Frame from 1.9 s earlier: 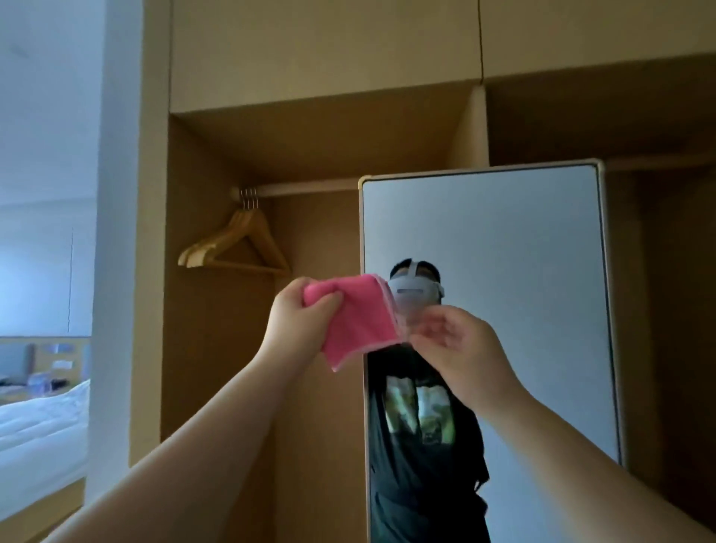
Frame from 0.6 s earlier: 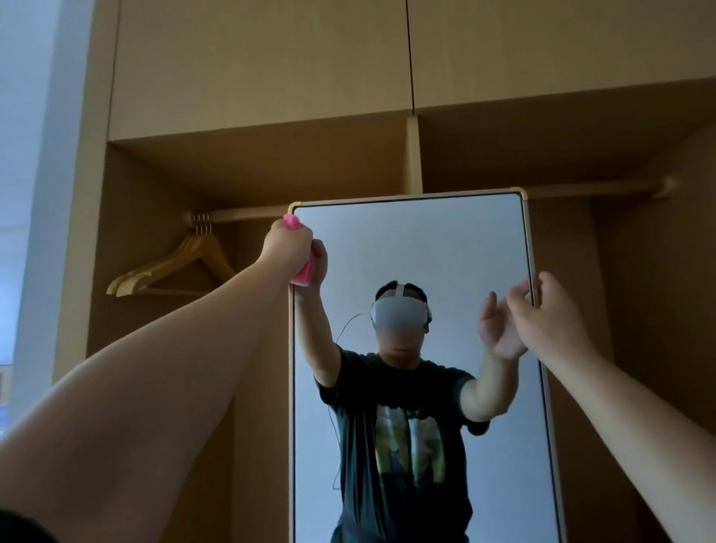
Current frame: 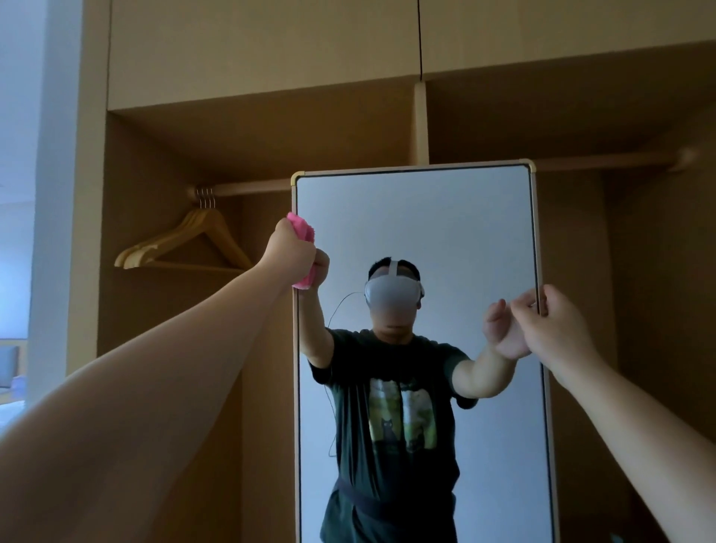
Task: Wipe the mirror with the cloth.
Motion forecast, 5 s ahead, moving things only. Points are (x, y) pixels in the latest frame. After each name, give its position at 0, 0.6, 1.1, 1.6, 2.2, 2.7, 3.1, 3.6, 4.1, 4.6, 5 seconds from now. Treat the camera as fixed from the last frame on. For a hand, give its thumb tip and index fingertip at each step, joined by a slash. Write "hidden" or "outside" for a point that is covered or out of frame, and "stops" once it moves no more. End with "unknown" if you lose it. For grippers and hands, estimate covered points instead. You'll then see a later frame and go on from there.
pink cloth: (302, 246) (303, 293) (302, 324) (302, 360) (301, 410) (301, 461) (302, 492) (300, 542) outside outside outside
framed full-length mirror: (420, 358) (419, 376) (419, 382) (419, 388) (420, 411) (422, 447) (425, 455) (425, 475) (426, 481) (427, 494) (427, 518)
left hand: (312, 251)/(304, 226) (338, 329)/(337, 294) (308, 357)/(301, 315) (310, 393)/(313, 364) (304, 444)/(310, 410) (303, 494)/(310, 447) (301, 524)/(311, 481) outside/(300, 514) outside outside outside
right hand: (516, 299)/(524, 309) (519, 331)/(521, 337) (521, 358)/(523, 363) (521, 378)/(522, 377) (527, 431)/(524, 421) (537, 489)/(531, 491) (544, 536)/(536, 527) outside outside outside outside

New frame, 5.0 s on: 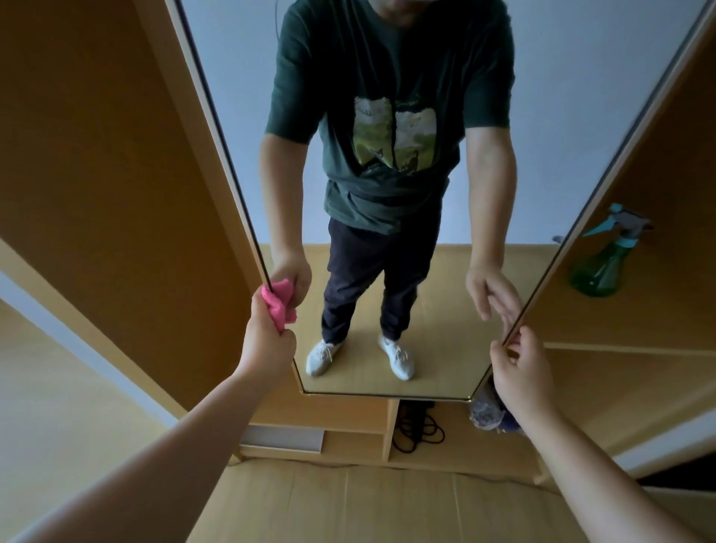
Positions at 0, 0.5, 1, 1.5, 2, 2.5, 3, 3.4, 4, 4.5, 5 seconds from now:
pink cloth: (276, 306) (286, 336) (293, 360) (299, 379) (301, 387) (332, 403) (378, 408) (421, 413) (462, 432) (417, 333) outside
framed full-length mirror: (408, 196) (405, 218) (402, 232) (394, 248) (393, 259) (390, 253) (392, 257) (391, 257) (386, 240) (386, 240) (442, 23)
left hand: (279, 335)/(276, 286) (288, 363)/(291, 321) (294, 384)/(298, 346) (301, 403)/(304, 366) (308, 406)/(313, 375) (339, 419)/(341, 399) (381, 426)/(382, 406) (421, 434)/(430, 417) (452, 448)/(455, 424) (421, 357)/(431, 338) outside
right hand: (494, 341)/(508, 328) (492, 373)/(498, 351) (492, 392)/(493, 364) (485, 409)/(493, 379) (482, 416)/(488, 384) (485, 396)/(484, 371) (491, 405)/(483, 375) (490, 407)/(480, 372) (512, 404)/(500, 370) (553, 328)/(534, 292) outside

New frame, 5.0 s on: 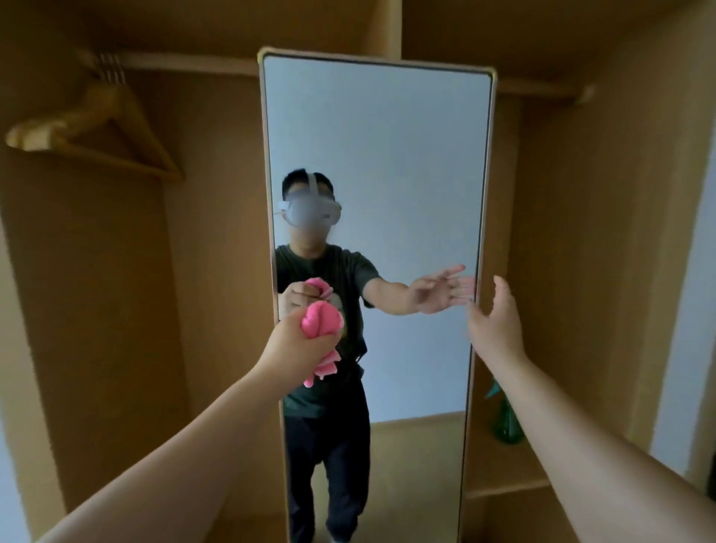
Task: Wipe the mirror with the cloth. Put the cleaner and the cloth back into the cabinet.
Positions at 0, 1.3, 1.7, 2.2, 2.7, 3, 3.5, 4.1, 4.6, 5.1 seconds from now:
pink cloth: (322, 330) (276, 282) (251, 282) (262, 277) (255, 284) (251, 286) (253, 295) (433, 363) (492, 381) (476, 376)
framed full-length mirror: (377, 297) (392, 287) (382, 291) (375, 278) (365, 283) (357, 286) (351, 290) (359, 309) stops
left hand: (338, 332)/(336, 323) (293, 288)/(288, 274) (262, 285)/(260, 274) (273, 278)/(268, 269) (263, 286)/(263, 277) (261, 290)/(261, 279) (265, 298)/(263, 286) (451, 370)/(441, 347) (505, 387)/(495, 374) (484, 382)/(477, 371)
right hand: (471, 298)/(495, 273) (441, 307)/(451, 279) (394, 305)/(410, 275) (358, 289)/(390, 238) (348, 278)/(377, 236) (337, 277)/(371, 235) (343, 284)/(363, 235) (509, 343)/(508, 317) (568, 370)/(562, 349) (522, 383)/(519, 362)

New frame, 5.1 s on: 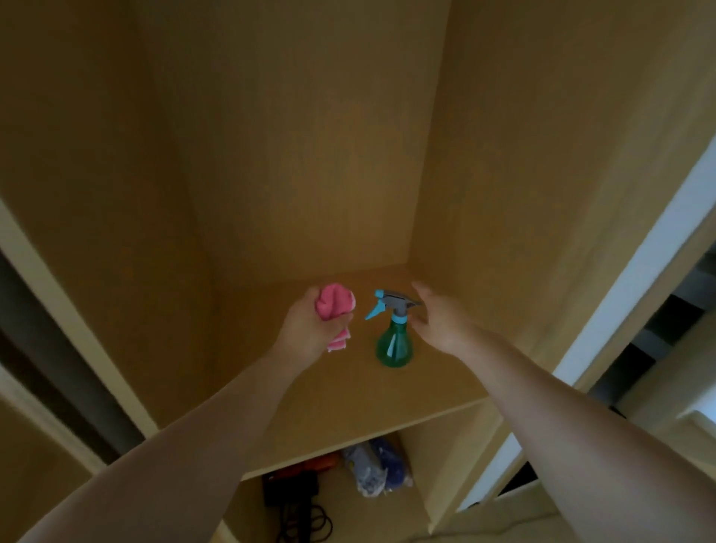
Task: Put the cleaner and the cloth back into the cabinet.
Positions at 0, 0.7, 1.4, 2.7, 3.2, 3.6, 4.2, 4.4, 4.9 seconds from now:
pink cloth: (336, 309) (328, 329) (140, 526) outside outside outside outside stops
green spray bottle: (394, 331) (394, 335) (326, 407) outside outside outside outside stops
left hand: (346, 319)/(339, 301) (345, 338)/(331, 318) (182, 542)/(153, 496) outside outside outside outside outside outside
right hand: (410, 310)/(414, 276) (402, 314)/(402, 316) (327, 388)/(320, 384) outside outside outside outside outside outside

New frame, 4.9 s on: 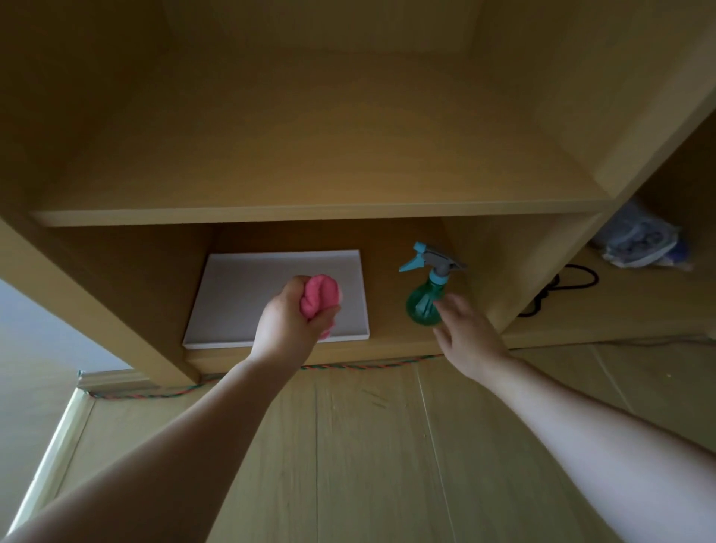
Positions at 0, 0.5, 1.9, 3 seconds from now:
pink cloth: (321, 299) (310, 301) (288, 313) (274, 305)
green spray bottle: (428, 287) (425, 272) (418, 273) (418, 273)
left hand: (334, 308)/(323, 292) (323, 310)/(313, 293) (275, 301)/(287, 303) (240, 338)/(249, 306)
right hand: (434, 326)/(435, 296) (407, 325)/(405, 294) (296, 302)/(283, 306) (316, 325)/(301, 301)

